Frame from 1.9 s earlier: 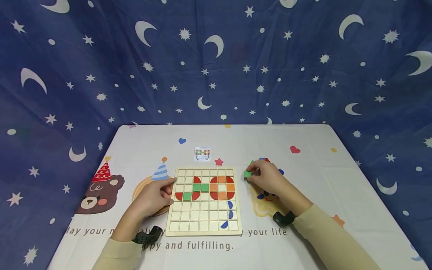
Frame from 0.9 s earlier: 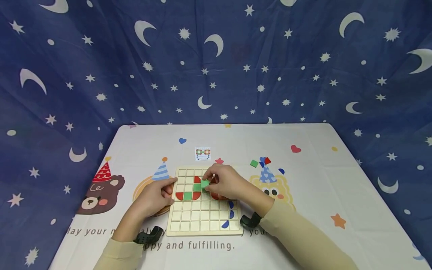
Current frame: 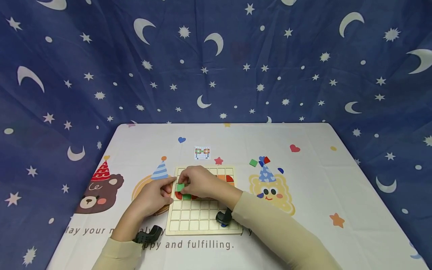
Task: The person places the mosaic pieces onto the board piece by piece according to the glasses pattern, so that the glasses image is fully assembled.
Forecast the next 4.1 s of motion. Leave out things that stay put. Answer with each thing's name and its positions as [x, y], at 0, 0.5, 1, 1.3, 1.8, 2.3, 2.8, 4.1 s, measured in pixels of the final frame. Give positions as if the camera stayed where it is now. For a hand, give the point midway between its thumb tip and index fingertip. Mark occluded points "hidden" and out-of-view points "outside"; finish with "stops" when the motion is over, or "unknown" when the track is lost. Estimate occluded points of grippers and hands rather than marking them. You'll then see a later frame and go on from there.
right hand: [180, 189] [179, 188] [179, 189] [180, 188] [181, 188] [180, 187] [183, 190] [229, 191]

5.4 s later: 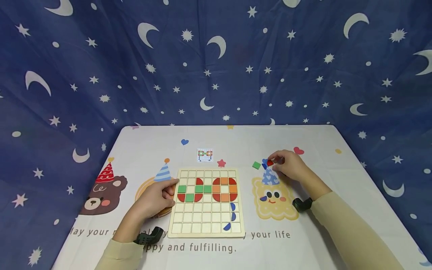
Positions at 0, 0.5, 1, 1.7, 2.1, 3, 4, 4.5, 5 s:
red quarter-circle tile: [270, 163] [269, 163] [270, 161] [259, 160] [242, 164] [196, 173] [183, 181] stops
right hand: [270, 163] [269, 163] [269, 163] [258, 162] [242, 166] [196, 174] [184, 181] [184, 182] [191, 176]

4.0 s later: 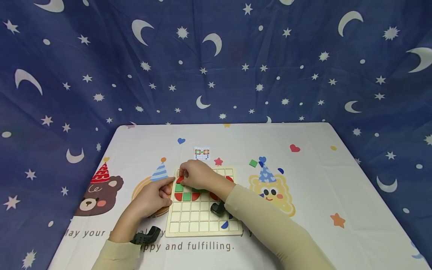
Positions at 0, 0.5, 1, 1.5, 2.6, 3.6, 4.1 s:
green square tile: [253, 163] [253, 163] [253, 163] [253, 163] [254, 163] [242, 168] [217, 172]
right hand: [181, 180] [181, 181] [188, 175] [209, 170] [253, 165] [241, 169] [217, 173]

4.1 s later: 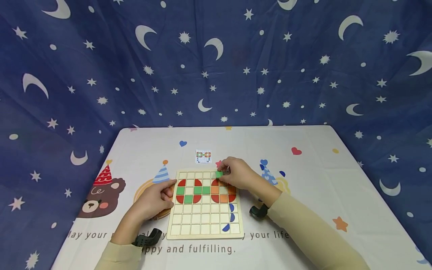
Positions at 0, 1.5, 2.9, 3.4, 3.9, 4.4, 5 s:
green square tile: [219, 174] [189, 183] stops
right hand: [218, 176] [189, 183] [227, 178] [255, 170] [262, 166] [277, 169] [278, 173]

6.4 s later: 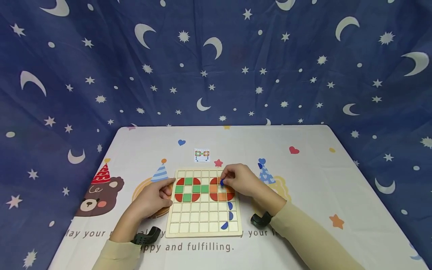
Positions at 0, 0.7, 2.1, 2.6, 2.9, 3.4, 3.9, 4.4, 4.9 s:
blue semicircle tile: [222, 182] [196, 192] [179, 207] stops
right hand: [222, 181] [196, 189] [180, 204] [178, 208] [179, 206] [194, 199] [225, 191] [254, 193] [260, 198]

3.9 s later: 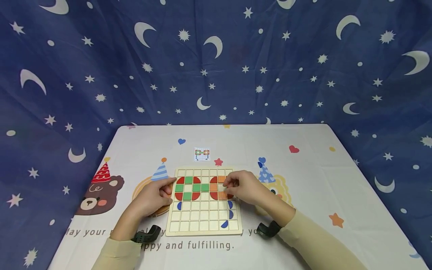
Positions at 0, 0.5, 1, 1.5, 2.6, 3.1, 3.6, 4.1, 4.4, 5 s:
blue semicircle tile: [260, 196] [259, 196] [259, 196] [257, 198] [225, 203] [200, 205] [180, 213] stops
right hand: [225, 190] [254, 192] [260, 197] [257, 199] [225, 206] [200, 208] [180, 214] stops

